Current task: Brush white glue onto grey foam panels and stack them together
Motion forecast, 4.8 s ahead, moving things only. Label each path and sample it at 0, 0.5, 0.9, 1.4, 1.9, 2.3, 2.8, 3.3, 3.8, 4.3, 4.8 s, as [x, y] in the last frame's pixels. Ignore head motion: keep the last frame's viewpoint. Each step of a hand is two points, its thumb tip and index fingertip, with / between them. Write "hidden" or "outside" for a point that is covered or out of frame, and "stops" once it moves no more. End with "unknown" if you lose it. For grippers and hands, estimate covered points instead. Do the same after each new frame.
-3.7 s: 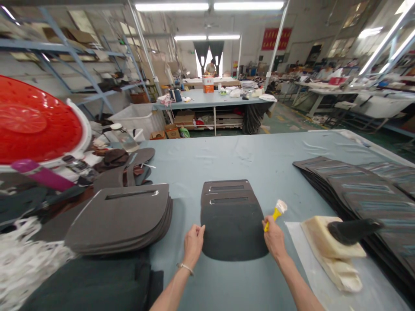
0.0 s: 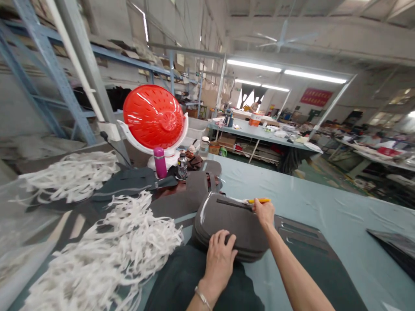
yellow glue brush: [257, 201] [292, 256] [239, 249] [229, 206] [231, 201] [287, 222] [287, 230] [296, 241] outside outside [378, 292]
grey slotted foam panel: [231, 222] [231, 222] [231, 222] [231, 222] [231, 222] [231, 222] [229, 219] [265, 236] [335, 298] [333, 297] [324, 289]
left hand: [232, 250]/[236, 237] [234, 243]/[235, 233] [214, 216]/[216, 214] [228, 232]/[227, 224] [227, 232]/[227, 223] [231, 227]/[230, 225] [266, 218]/[262, 220] [309, 251]/[300, 234] [364, 292]/[357, 281] [318, 277]/[309, 276] [299, 266]/[292, 255]
right hand: [256, 199]/[253, 203] [289, 251]/[287, 255] [241, 251]/[241, 251] [232, 206]/[231, 205] [235, 201]/[233, 200] [284, 221]/[282, 219] [283, 228]/[277, 225] [291, 236]/[287, 238] [383, 307]/[372, 306] [384, 305]/[384, 309] [362, 291]/[362, 291]

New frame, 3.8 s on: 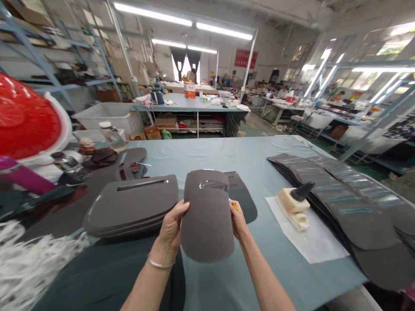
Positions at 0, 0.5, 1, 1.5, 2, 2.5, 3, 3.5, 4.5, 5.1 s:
yellow glue brush: [235, 206] [262, 198] [258, 194] [258, 194] [259, 194] [258, 193] [258, 193] [258, 193] [185, 241] [208, 230]
grey slotted foam panel: [207, 215] [230, 212] [230, 209] [231, 210] [230, 209] [231, 209] [231, 209] [230, 209] [231, 201] [231, 201]
dark green fabric sheet: [110, 278] [110, 278] [110, 278] [110, 278] [110, 278] [110, 278] [110, 278] [110, 278] [117, 296] [163, 286]
left hand: [189, 205]/[194, 199] [211, 206]/[209, 209] [208, 205]/[205, 200] [208, 206]/[206, 200] [208, 206]/[207, 201] [209, 207]/[207, 202] [209, 208]/[207, 202] [209, 208]/[207, 203] [164, 266]/[163, 262] [133, 282]/[97, 299]
right hand: [230, 204]/[230, 206] [254, 200]/[255, 202] [251, 198]/[252, 198] [250, 197]/[252, 198] [252, 198]/[252, 196] [250, 197]/[252, 197] [250, 197]/[252, 197] [251, 197]/[252, 197] [176, 261]/[178, 254] [201, 244]/[202, 246]

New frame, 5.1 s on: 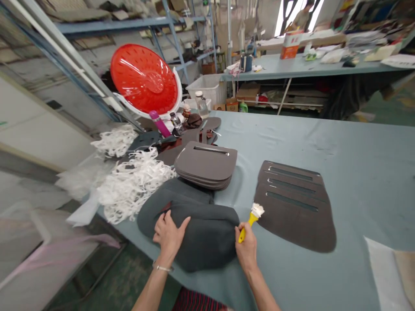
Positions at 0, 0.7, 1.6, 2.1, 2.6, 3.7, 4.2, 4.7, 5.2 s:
yellow glue brush: [251, 221] [304, 237] [361, 251] [365, 252] [360, 248] [289, 202] [167, 154] [190, 138] [233, 170]
dark green fabric sheet: [202, 233] [253, 232] [289, 238] [290, 238] [292, 237] [256, 212] stops
dark green fabric sheet: [159, 212] [176, 216] [182, 213] [166, 207] stops
left hand: [186, 216]/[169, 211] [220, 210]/[219, 207] [236, 215]/[239, 215] [181, 203]/[181, 188] [269, 226]/[272, 214] [210, 194]/[210, 184] [184, 178]/[184, 169] stops
right hand: [238, 229]/[239, 231] [289, 245]/[284, 241] [341, 254]/[337, 246] [340, 252]/[338, 246] [341, 250]/[338, 245] [283, 203]/[289, 197] [164, 153]/[169, 154] [189, 136]/[193, 137] [230, 167]/[232, 169]

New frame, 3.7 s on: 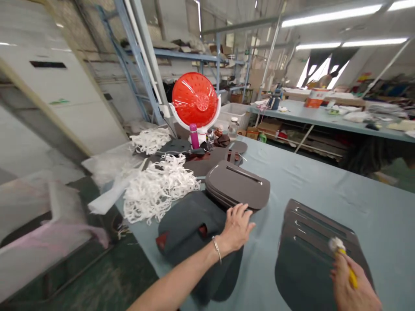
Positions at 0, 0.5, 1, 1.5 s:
yellow glue brush: [344, 260] [214, 171] [231, 159] [278, 205]
left hand: [254, 224]/[254, 212] [222, 197]/[222, 188] [219, 194]/[222, 185] [221, 195]/[225, 187]
right hand: [338, 260]/[341, 254] [214, 169]/[215, 170] [231, 157]/[232, 159] [277, 201]/[275, 203]

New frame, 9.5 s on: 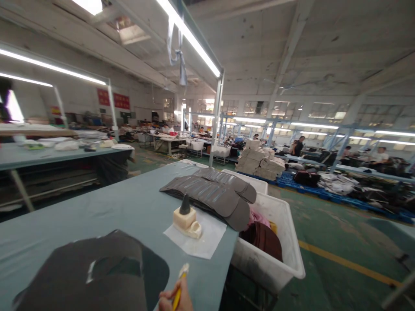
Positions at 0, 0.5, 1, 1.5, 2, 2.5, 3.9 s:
yellow glue brush: hidden hidden [169, 252] [162, 241] stops
grey slotted foam panel: hidden hidden outside [113, 307] [118, 306] [122, 302] [121, 302]

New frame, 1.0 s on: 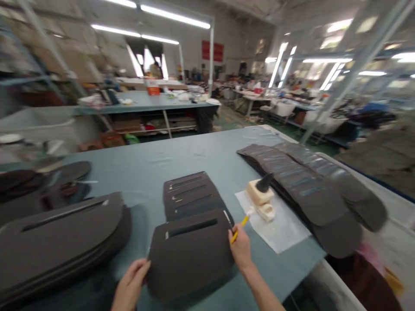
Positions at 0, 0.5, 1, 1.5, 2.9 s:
yellow glue brush: [242, 226] [234, 207] stops
grey slotted foam panel: [191, 257] [197, 233] [199, 232] stops
left hand: [155, 260]/[154, 265] [165, 245]/[164, 254] [168, 245]/[169, 250] stops
right hand: [231, 231]/[232, 233] [226, 212]/[227, 213] [227, 213]/[228, 212] stops

